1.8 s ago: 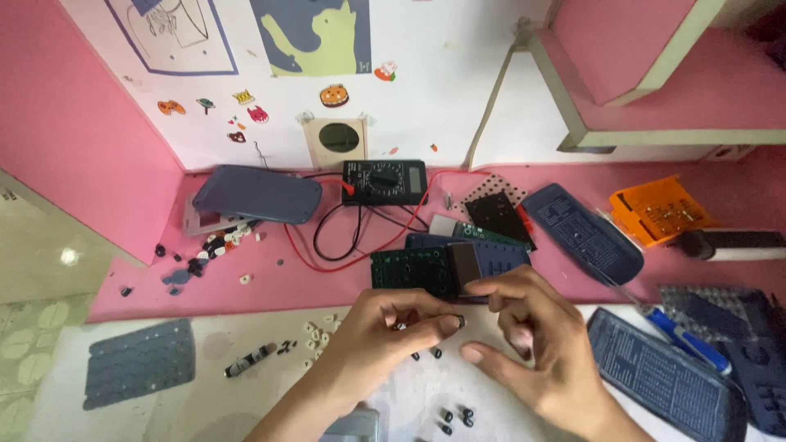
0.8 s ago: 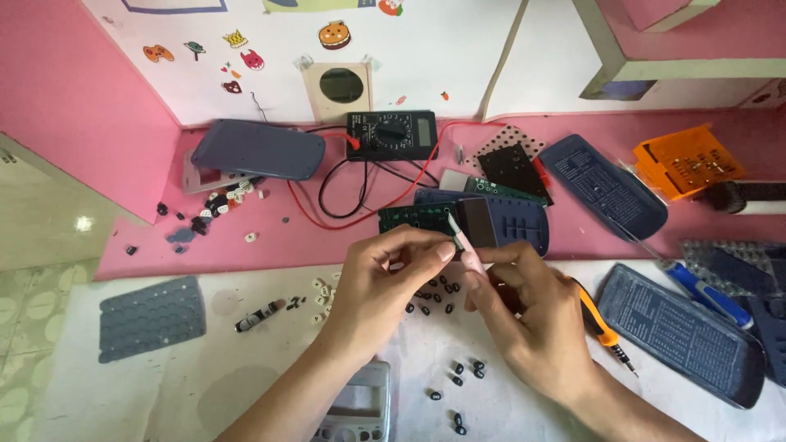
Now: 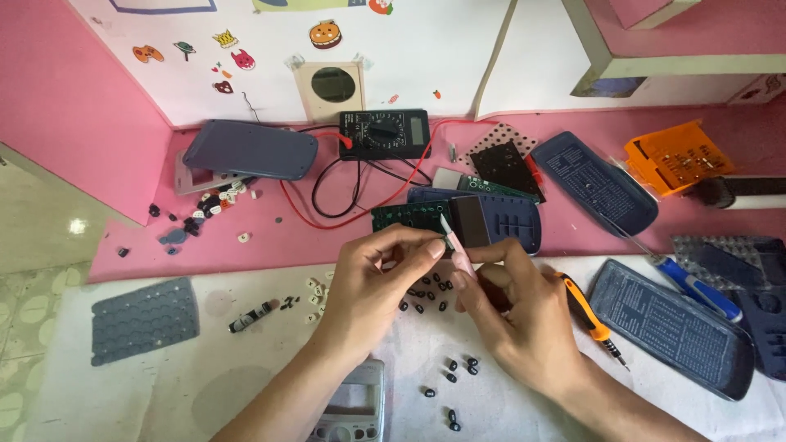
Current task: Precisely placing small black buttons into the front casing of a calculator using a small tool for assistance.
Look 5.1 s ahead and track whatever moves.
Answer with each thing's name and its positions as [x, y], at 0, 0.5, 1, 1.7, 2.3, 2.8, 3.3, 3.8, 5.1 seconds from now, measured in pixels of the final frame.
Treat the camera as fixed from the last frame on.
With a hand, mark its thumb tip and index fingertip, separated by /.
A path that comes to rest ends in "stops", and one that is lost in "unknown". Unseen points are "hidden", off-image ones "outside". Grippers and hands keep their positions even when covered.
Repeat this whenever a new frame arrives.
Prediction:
pink craft knife: [459, 252] [459, 254] [462, 252] [458, 254] [460, 254] [462, 255] [462, 253] [457, 252] [510, 232]
right hand: [457, 280]/[466, 269] [458, 281]/[466, 270] [458, 276]/[465, 269] [456, 280]/[465, 274] [457, 281]/[467, 275] [461, 281]/[470, 272] [463, 279]/[471, 270] [455, 278]/[465, 270] [505, 258]/[507, 238]

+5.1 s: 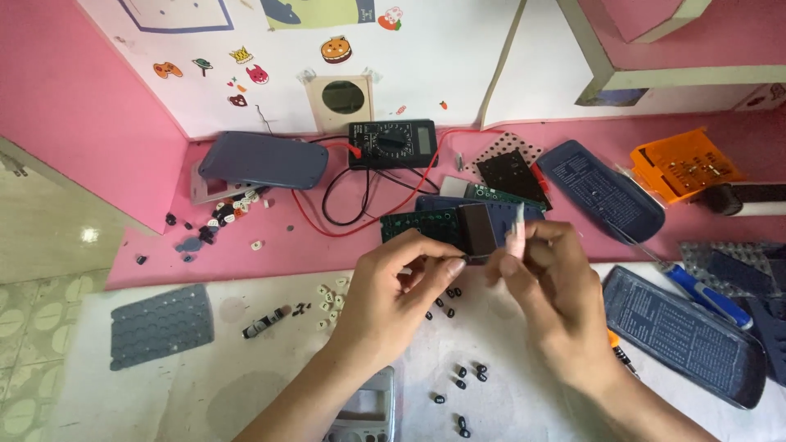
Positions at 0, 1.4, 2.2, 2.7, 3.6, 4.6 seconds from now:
pink craft knife: [516, 241] [483, 268] [485, 268] [483, 272] stops
left hand: [458, 265]/[464, 261] [455, 266]/[457, 258] [458, 269]/[460, 261] [458, 265]/[460, 263] [453, 273]/[448, 264] [455, 270]/[444, 269]
right hand: [511, 266]/[513, 246] [480, 289]/[463, 241] [480, 288]/[461, 247] [476, 292]/[465, 248] [473, 291]/[452, 255] [471, 298]/[481, 276]

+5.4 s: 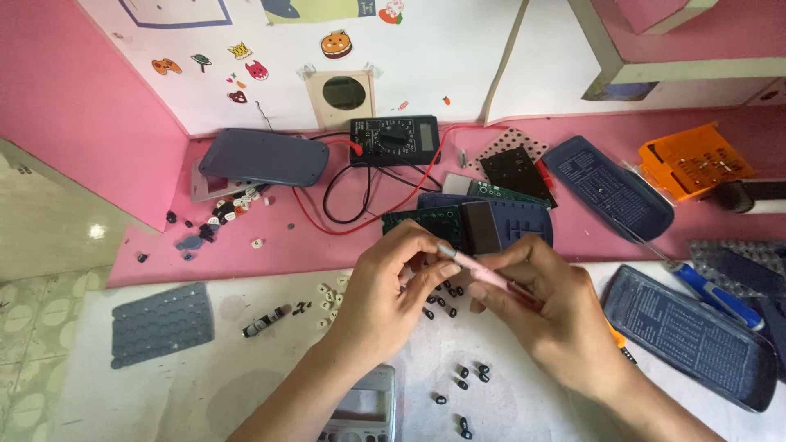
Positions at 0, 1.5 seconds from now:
pink craft knife: [481, 271] [511, 293]
left hand: [455, 264]/[443, 265] [469, 286]/[467, 284]

